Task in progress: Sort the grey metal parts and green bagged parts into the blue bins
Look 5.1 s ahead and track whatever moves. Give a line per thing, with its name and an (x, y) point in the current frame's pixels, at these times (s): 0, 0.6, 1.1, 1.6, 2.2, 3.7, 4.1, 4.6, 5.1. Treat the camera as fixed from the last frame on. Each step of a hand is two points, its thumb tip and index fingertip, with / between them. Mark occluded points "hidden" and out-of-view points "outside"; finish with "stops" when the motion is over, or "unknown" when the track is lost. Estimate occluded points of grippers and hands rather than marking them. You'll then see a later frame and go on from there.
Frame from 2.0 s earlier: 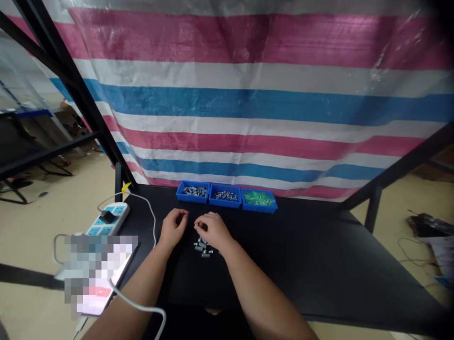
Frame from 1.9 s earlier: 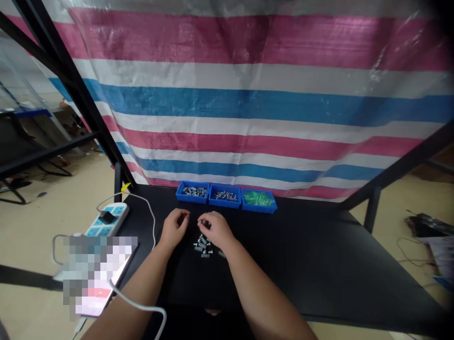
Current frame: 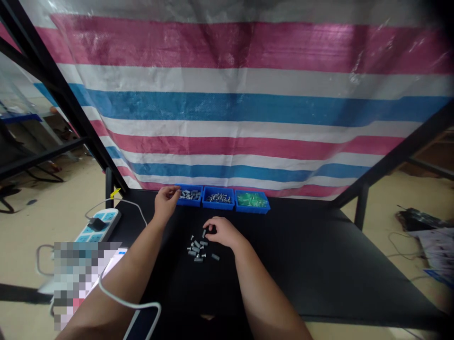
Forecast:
small silver screw: hidden (196, 237) (195, 238) (222, 202) hidden hidden hidden hidden hidden
right hand: (208, 236)/(204, 229) (199, 239)/(195, 236) (196, 239)/(194, 239) (221, 204)/(221, 202) (215, 220)/(211, 216) (212, 223)/(213, 225) (213, 235)/(209, 237) (219, 239)/(213, 237) (218, 243)/(212, 237)

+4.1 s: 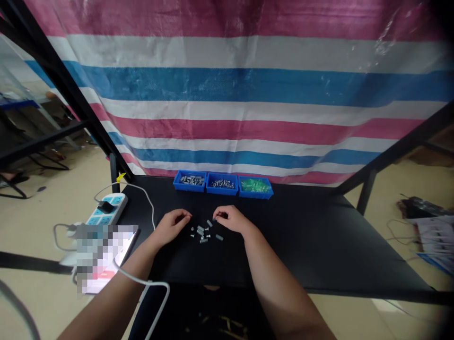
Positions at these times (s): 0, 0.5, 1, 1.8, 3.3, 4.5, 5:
grey metal sleeve: hidden (216, 221) (216, 221) (217, 213) (222, 209) (215, 211) (215, 209)
left hand: (190, 217)/(192, 217) (189, 235)/(191, 229) (189, 241)/(192, 232) (188, 236)/(191, 234) (188, 235)/(191, 234) (188, 228)/(192, 222) (188, 229)/(192, 224)
right hand: (217, 218)/(214, 220) (223, 222)/(217, 220) (222, 226)/(216, 220) (215, 215)/(219, 214) (220, 212)/(221, 211) (216, 213)/(213, 212) (216, 213)/(213, 209)

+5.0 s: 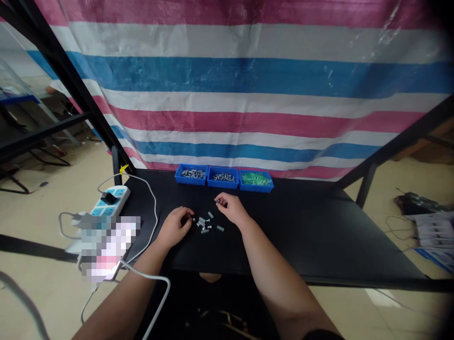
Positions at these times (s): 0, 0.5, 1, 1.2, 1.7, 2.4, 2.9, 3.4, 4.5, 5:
grey metal sleeve: (216, 201) (213, 202) (204, 195) (193, 178) (192, 169) hidden hidden hidden hidden hidden
grey metal sleeve: (210, 214) (210, 214) (210, 214) (210, 214) (210, 214) (210, 214) (210, 214) (210, 214) (200, 180) (192, 169)
grey metal sleeve: (220, 228) (220, 228) (220, 228) (220, 228) (220, 228) (220, 228) (220, 228) (220, 228) (221, 218) (222, 218)
small silver screw: hidden hidden hidden hidden (214, 219) (211, 210) (233, 177) hidden hidden hidden
left hand: (190, 219)/(194, 215) (199, 208)/(201, 200) (206, 192)/(202, 193) (196, 176)/(193, 179) (191, 164)/(187, 164) (188, 205)/(187, 205) (189, 210)/(191, 208) (191, 210)/(193, 208) (200, 183)/(198, 180) (195, 169)/(192, 168)
right hand: (218, 205)/(214, 201) (214, 206)/(213, 201) (214, 206)/(214, 203) (216, 224)/(218, 215) (216, 222)/(216, 217) (212, 212)/(210, 212) (233, 180)/(233, 178) (238, 179)/(238, 178) (223, 221)/(222, 219) (223, 220)/(223, 220)

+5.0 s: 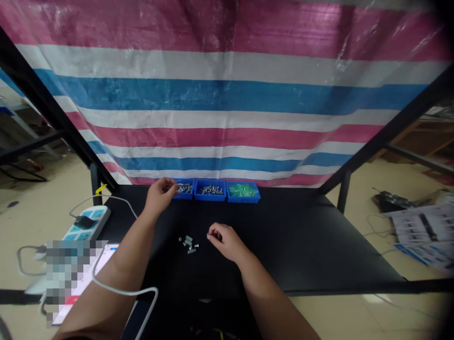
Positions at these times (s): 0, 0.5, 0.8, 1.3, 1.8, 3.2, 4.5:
grey metal sleeve: (209, 235) (200, 234) (191, 225) (184, 218) (184, 218) (170, 188) hidden
small silver screw: (196, 246) (196, 246) (197, 246) (207, 226) (215, 191) hidden hidden
small silver screw: hidden hidden hidden hidden hidden (187, 234) (208, 206)
left hand: (180, 185)/(176, 185) (196, 235)/(199, 232) (189, 228)/(191, 227) (181, 222)/(183, 219) (181, 221)/(183, 218) (173, 188)/(169, 189) (190, 237)/(195, 237)
right hand: (210, 238)/(210, 238) (203, 236)/(204, 236) (200, 246)/(199, 239) (206, 229)/(205, 228) (215, 192)/(215, 191) (192, 238)/(187, 234) (207, 205)/(208, 205)

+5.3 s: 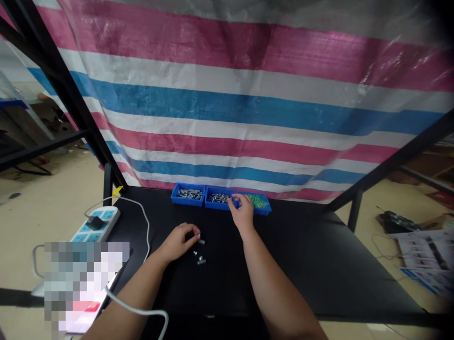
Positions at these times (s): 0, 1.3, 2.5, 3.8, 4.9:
grey metal sleeve: (198, 235) (187, 192) hidden hidden hidden
grey metal sleeve: (201, 242) (201, 242) (199, 232) (201, 229) (185, 191)
small silver screw: (201, 257) (201, 257) (199, 244) (234, 203) hidden
small silver screw: (195, 253) (195, 253) (195, 253) (195, 253) (203, 239)
left hand: (199, 235)/(200, 235) (190, 193)/(184, 192) (196, 234)/(201, 232) (203, 232)/(203, 232) (189, 195)/(187, 189)
right hand: (230, 198)/(232, 195) (208, 240)/(207, 236) (199, 248)/(198, 247) (236, 204)/(234, 203) (201, 247)/(198, 240)

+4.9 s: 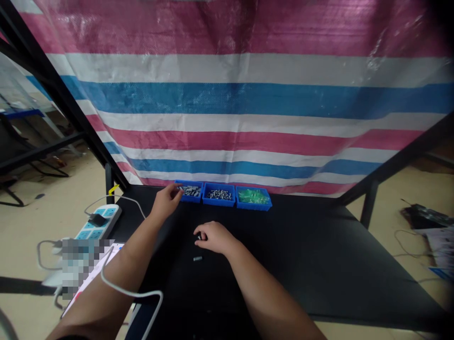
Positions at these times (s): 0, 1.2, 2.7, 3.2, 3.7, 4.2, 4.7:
blue bin of grey metal sleeves: (189, 192) (189, 192) (189, 192) (189, 192) (187, 192) (176, 214) (198, 228)
grey metal sleeve: (198, 258) (188, 217) (182, 206) hidden hidden hidden hidden
small silver screw: (199, 236) (221, 203) hidden hidden hidden hidden hidden
left hand: (184, 192)/(183, 187) (191, 222)/(191, 215) (182, 202)/(176, 208) (175, 175)/(176, 174) (189, 202)/(185, 195) (181, 229)/(176, 219) (176, 224)/(175, 218)
right hand: (197, 244)/(194, 237) (220, 208)/(219, 207) (224, 210)/(222, 209) (224, 211)/(221, 208) (224, 211)/(221, 210) (222, 211)/(222, 211) (214, 216)/(213, 217)

